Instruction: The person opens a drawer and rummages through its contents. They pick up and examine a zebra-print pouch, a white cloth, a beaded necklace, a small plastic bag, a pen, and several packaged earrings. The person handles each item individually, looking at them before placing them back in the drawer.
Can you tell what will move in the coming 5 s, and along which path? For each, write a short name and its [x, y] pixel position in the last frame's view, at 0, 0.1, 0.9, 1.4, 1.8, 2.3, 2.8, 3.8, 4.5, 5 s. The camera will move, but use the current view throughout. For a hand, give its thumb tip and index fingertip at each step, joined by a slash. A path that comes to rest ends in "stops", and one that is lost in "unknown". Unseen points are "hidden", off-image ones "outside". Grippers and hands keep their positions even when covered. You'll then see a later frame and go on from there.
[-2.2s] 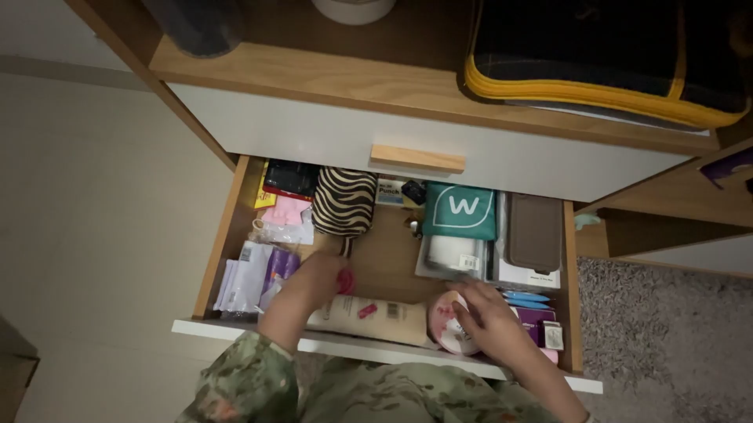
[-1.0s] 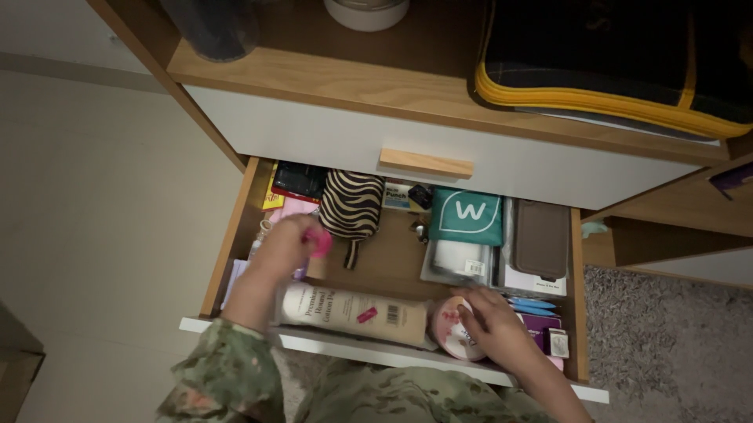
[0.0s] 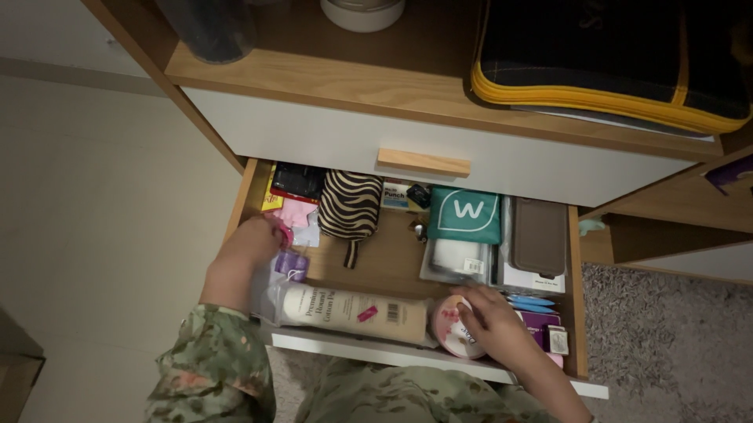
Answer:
small yellow and gold item: [419, 228] [419, 228] [419, 228] [419, 228] [411, 236] [400, 247] [402, 253] [397, 230] [414, 194] [404, 194]
left hand: [272, 233]/[283, 249] [277, 221]/[280, 219] [277, 261]/[279, 242] [321, 245]/[325, 246] [409, 246]/[426, 228] [393, 262]/[398, 229] [397, 268]/[396, 233] [392, 229]/[391, 206] [400, 221]/[422, 203] [385, 212]/[400, 194]

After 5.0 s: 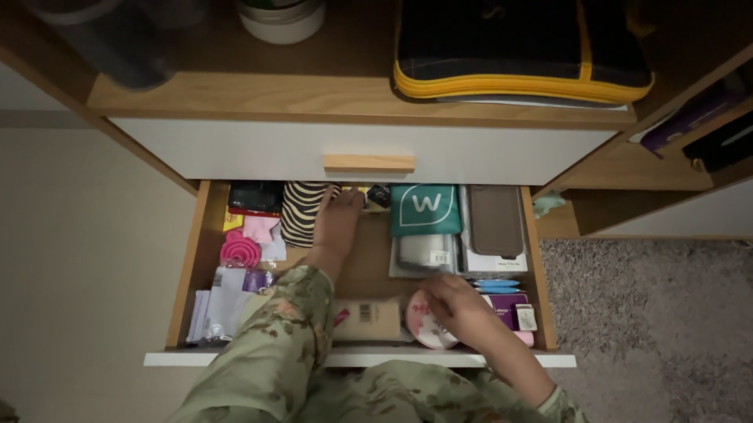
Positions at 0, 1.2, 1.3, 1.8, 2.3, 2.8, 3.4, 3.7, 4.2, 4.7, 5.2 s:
zebra-print pouch: [307, 213] [312, 209] [311, 210] [295, 232] [364, 268] [387, 262] [387, 265] [388, 280] [360, 265] [337, 270] [339, 270]
left hand: [348, 214]/[361, 195] [330, 233]/[302, 190] [320, 230]/[306, 190] [273, 231]/[275, 223] [344, 262]/[359, 243] [386, 270]/[386, 244] [354, 290]/[379, 274] [367, 297]/[374, 276] [335, 264]/[343, 260] [331, 261]/[319, 242] [317, 251]/[317, 257]
right hand: [431, 298]/[421, 287] [431, 301]/[419, 287] [430, 301]/[418, 286] [432, 301]/[419, 287] [389, 308]/[380, 269] [398, 290]/[397, 281] [429, 274]/[429, 283] [438, 263]/[444, 268] [386, 266]/[399, 247] [367, 294]/[364, 267] [377, 294]/[367, 283]

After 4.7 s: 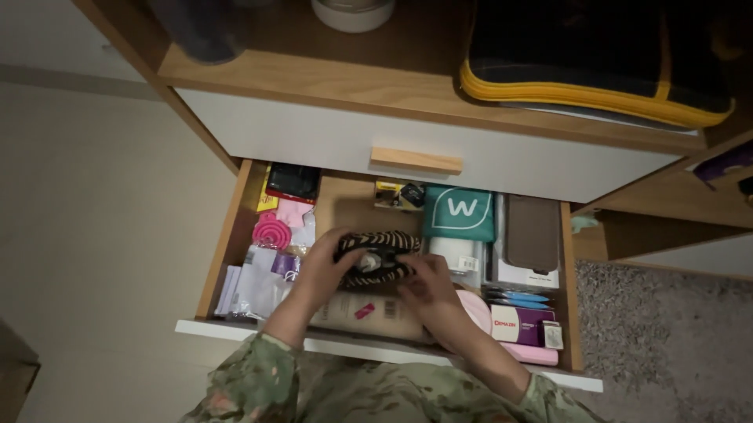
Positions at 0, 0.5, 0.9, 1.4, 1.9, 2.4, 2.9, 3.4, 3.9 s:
crumpled white tissue: [369, 261] [369, 261] [369, 261] [359, 270] [365, 263] [425, 250] [467, 271] [481, 290] [448, 263]
left hand: [366, 250]/[355, 230] [354, 238]/[352, 244] [366, 275]/[363, 234] [353, 291]/[362, 240] [354, 263]/[360, 253] [411, 256]/[413, 249] [431, 254]/[444, 258] [477, 311]/[493, 269] [427, 261]/[422, 247]
right hand: [398, 287]/[397, 260] [407, 288]/[398, 276] [412, 285]/[397, 258] [410, 288]/[391, 264] [413, 287]/[399, 261] [422, 284]/[427, 237] [500, 263]/[489, 268] [496, 267]/[489, 283] [485, 269]/[477, 290]

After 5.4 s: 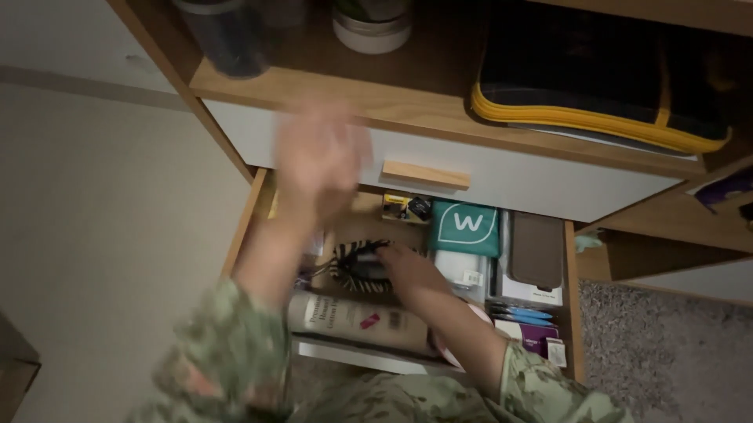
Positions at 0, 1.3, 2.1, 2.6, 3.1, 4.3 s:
zebra-print pouch: [366, 266] [377, 255] [377, 255] [377, 255] [377, 255] [388, 271]
white cloth with pinned earrings: hidden [395, 281] [423, 269] [433, 273] [454, 267] [493, 318]
left hand: [345, 133]/[346, 128] [381, 301]/[391, 267] [408, 274]/[408, 273] [398, 262]/[400, 268] [392, 260]/[398, 249] [395, 288]/[386, 279]
right hand: [390, 271]/[381, 253] [414, 294]/[410, 280] [443, 270]/[428, 282] [478, 269]/[458, 269] [504, 265]/[476, 268] [508, 279]/[519, 265]

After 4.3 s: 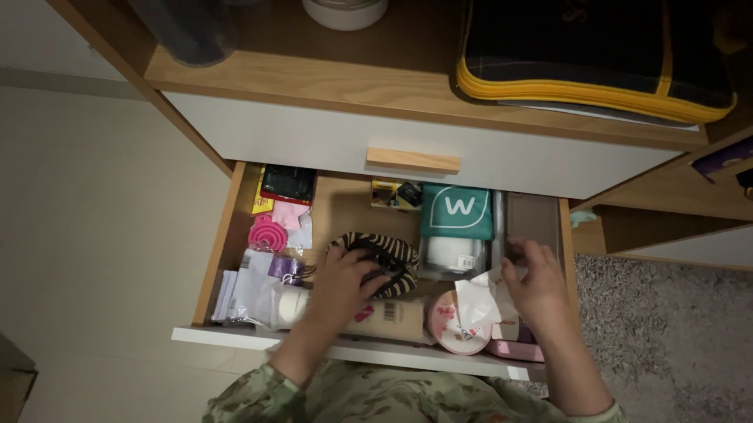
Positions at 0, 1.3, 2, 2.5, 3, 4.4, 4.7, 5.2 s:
zebra-print pouch: [378, 263] [414, 258] stops
dark beaded necklace: hidden [416, 264] [457, 255] [463, 251] [474, 251] [461, 250] [485, 252] [476, 273]
left hand: [387, 278]/[378, 269] [394, 248]/[418, 226] [356, 234]/[366, 223] [354, 226]/[342, 232] [329, 220]/[392, 209] [351, 221]/[365, 227] [410, 262]/[432, 252] [439, 286]/[451, 267]
right hand: [502, 263]/[513, 247] [448, 282]/[441, 263] [559, 232]/[549, 246] [575, 231]/[561, 236] [596, 230]/[553, 222] [566, 238]/[533, 237] [537, 250]/[505, 241] [487, 272]/[467, 287]

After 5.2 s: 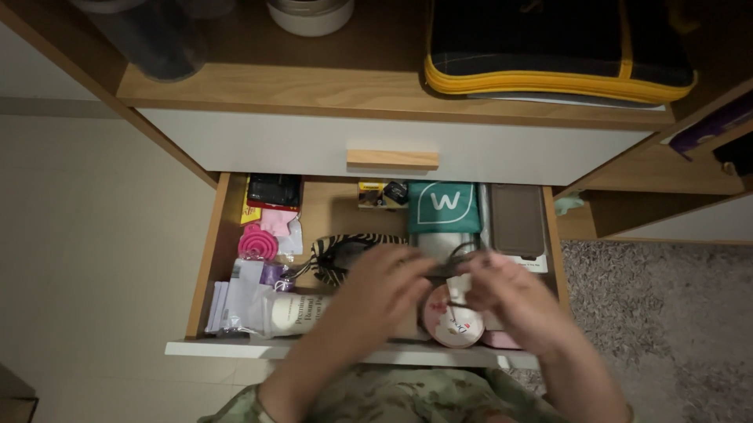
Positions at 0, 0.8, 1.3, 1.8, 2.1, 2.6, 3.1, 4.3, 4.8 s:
zebra-print pouch: [355, 255] [366, 262] stops
white cloth with pinned earrings: [468, 296] [472, 298] [463, 292] [454, 290] [449, 293] [451, 303] stops
dark beaded necklace: [456, 268] [482, 321] [457, 321] [455, 318] stops
clear pen with black cap: hidden hidden hidden hidden hidden [329, 248] [365, 262] [486, 240] [606, 224]
small clear plastic bag of colorful items: hidden hidden hidden hidden hidden [348, 261] [382, 281] [376, 270] [375, 270]
left hand: [422, 283]/[435, 263] [345, 271]/[350, 247] [349, 286]/[351, 253] [349, 304]/[354, 255] [350, 282]/[356, 268] [318, 244]/[324, 241] [353, 255]/[370, 255] [358, 266]/[356, 237] [353, 268]/[349, 239]
right hand: [469, 265]/[452, 282] [487, 336]/[478, 336] [488, 320]/[478, 317] [480, 310]/[476, 297] [460, 305]/[456, 287] [435, 296]/[426, 281] [424, 280]/[406, 268] [482, 276]/[456, 262] [563, 250]/[563, 230]

